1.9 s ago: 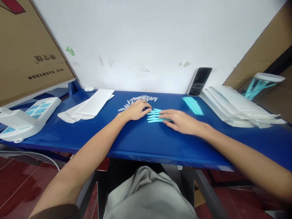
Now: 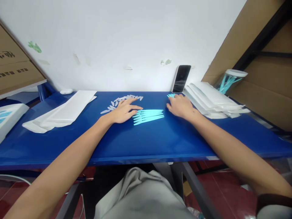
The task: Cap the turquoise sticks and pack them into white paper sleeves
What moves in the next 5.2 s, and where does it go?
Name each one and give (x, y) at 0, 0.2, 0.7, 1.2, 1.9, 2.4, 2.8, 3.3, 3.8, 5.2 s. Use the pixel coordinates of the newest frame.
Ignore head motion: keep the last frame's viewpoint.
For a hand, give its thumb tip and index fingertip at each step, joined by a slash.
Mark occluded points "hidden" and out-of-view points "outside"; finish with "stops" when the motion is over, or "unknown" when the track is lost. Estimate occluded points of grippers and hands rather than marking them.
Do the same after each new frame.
turquoise stick: (149, 120) (149, 120) (149, 120) (149, 120) (153, 128) (154, 128) (154, 128) (154, 128) (154, 128) (141, 127)
turquoise stick: (149, 118) (149, 118) (149, 118) (149, 118) (154, 126) (153, 126) (153, 126) (153, 126) (153, 126) hidden
small bunch of turquoise sticks: hidden (172, 98) (166, 99) (154, 104) (152, 105) (149, 112) (149, 110) (151, 109) (150, 109) (154, 104)
left hand: (137, 110)/(142, 109) (134, 111)/(141, 108) (134, 111)/(141, 108) (142, 113)/(144, 108) (148, 127)/(150, 115) (136, 106)/(140, 105) (137, 106)/(140, 105) (137, 106)/(140, 102) (128, 103)/(130, 100) (110, 108)/(103, 111)
right hand: (167, 103)/(169, 102) (173, 103)/(174, 106) (172, 103)/(169, 101) (161, 106)/(157, 105) (159, 108)/(156, 107) (154, 115)/(152, 113) (154, 113)/(153, 110) (154, 110)/(153, 109) (154, 110)/(152, 111) (146, 126)/(142, 127)

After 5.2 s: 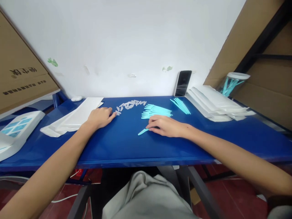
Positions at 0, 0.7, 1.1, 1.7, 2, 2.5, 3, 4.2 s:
turquoise stick: (146, 130) (147, 124) (148, 122) (148, 123) (149, 123) (150, 125) (152, 130) (152, 130)
translucent cap: (117, 113) (127, 123) (131, 123) (139, 124) (140, 126) (143, 126) (140, 125) (140, 125)
translucent cap: hidden hidden hidden hidden hidden hidden (118, 113) (136, 113)
left hand: (117, 112)/(110, 116) (129, 125)/(126, 125) (131, 122)/(127, 124) (138, 126)/(133, 131) (139, 126)/(132, 131) (142, 125)/(132, 130) (117, 116)/(117, 114) (136, 116)/(135, 114)
right hand: (151, 129)/(146, 130) (150, 124)/(147, 125) (153, 121)/(146, 122) (151, 124)/(147, 123) (151, 123)/(147, 122) (146, 127)/(145, 124) (157, 120)/(154, 120) (155, 117)/(150, 117)

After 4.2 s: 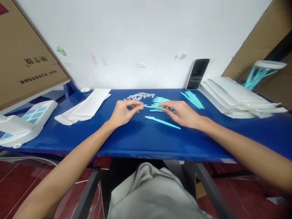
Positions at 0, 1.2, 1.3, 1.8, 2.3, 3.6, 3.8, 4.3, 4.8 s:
turquoise stick: (157, 108) (159, 108) (157, 108) (156, 108) (154, 115) (163, 122) stops
translucent cap: (144, 105) (146, 107) (146, 107) (146, 108) (149, 115) stops
translucent cap: hidden hidden hidden hidden hidden (126, 103) (126, 104) (136, 107) (147, 110)
left hand: (144, 108)/(143, 106) (145, 110)/(140, 114) (144, 110)/(140, 113) (145, 110)/(140, 115) (151, 115)/(146, 119) (124, 103)/(127, 101) (126, 106)/(128, 105) (135, 106)/(135, 109) (148, 111)/(146, 110)
right hand: (164, 110)/(158, 109) (164, 109)/(158, 110) (163, 110)/(158, 110) (163, 110)/(157, 110) (160, 116)/(155, 117) (167, 113)/(163, 114) (167, 113)/(165, 115) (164, 110)/(162, 110) (162, 112)/(160, 113)

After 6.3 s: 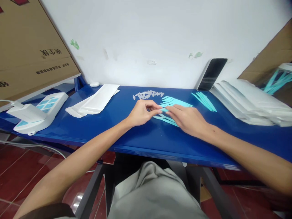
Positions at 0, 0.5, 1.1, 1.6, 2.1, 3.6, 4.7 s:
turquoise stick: (172, 120) (172, 120) (172, 120) (169, 120) (165, 119) (174, 122) (174, 122)
turquoise stick: (166, 110) (170, 113) (168, 115) (174, 117) stops
turquoise stick: hidden hidden hidden hidden hidden (171, 110) (179, 103)
translucent cap: hidden hidden (136, 96) (136, 96) (136, 95) (136, 100) (157, 97)
left hand: (165, 112)/(162, 111) (143, 98)/(146, 100) (137, 98)/(139, 98) (134, 98)/(135, 100) (136, 95)/(135, 97) (135, 102)/(138, 103) (157, 99)/(155, 100)
right hand: (168, 113)/(166, 112) (172, 113)/(170, 111) (170, 119)/(170, 121) (172, 118)/(174, 121) (168, 119)/(171, 120) (176, 112)/(171, 112) (179, 104)/(177, 102)

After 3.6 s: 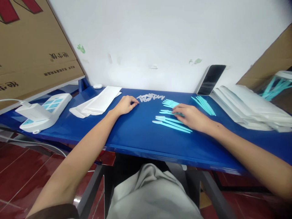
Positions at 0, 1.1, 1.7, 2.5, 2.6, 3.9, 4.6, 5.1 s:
turquoise stick: (172, 113) (179, 106) (184, 103) (185, 104) (188, 101) (175, 118) stops
translucent cap: (138, 102) (158, 100) (159, 101) (166, 104) (167, 103) (159, 114) stops
translucent cap: hidden hidden hidden hidden hidden hidden (153, 103) (163, 98)
left hand: (137, 104)/(140, 105) (158, 101)/(156, 103) (157, 100)/(159, 103) (164, 105)/(166, 109) (166, 105)/(167, 109) (153, 101)/(152, 103) (152, 104)/(154, 104) (164, 96)/(162, 98)
right hand: (176, 115)/(172, 115) (179, 107)/(177, 105) (179, 105)/(177, 104) (177, 107)/(179, 107) (177, 107)/(179, 108) (180, 104)/(177, 106) (178, 107)/(178, 110) (178, 107)/(177, 110)

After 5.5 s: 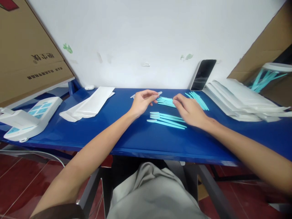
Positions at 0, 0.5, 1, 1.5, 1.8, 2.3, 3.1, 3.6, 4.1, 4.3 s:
turquoise stick: (170, 100) (170, 100) (166, 109) (166, 115) stops
translucent cap: (159, 93) (160, 99) (157, 108) stops
translucent cap: hidden hidden hidden hidden (147, 102) (146, 102) (148, 101) (156, 96) (157, 99) (159, 103)
left hand: (161, 95)/(158, 95) (163, 100)/(160, 99) (144, 92)/(147, 94) (142, 99)/(142, 98) (143, 102)/(145, 102) (145, 104)/(146, 104) (145, 103)/(149, 101) (156, 96)/(152, 99) (157, 100)/(155, 103) (159, 103)/(159, 106)
right hand: (174, 101)/(173, 105) (174, 101)/(173, 103) (167, 109)/(163, 109) (173, 108)/(171, 111) (173, 108)/(169, 108) (175, 109)/(168, 108) (172, 102)/(171, 104) (171, 105)/(169, 105) stops

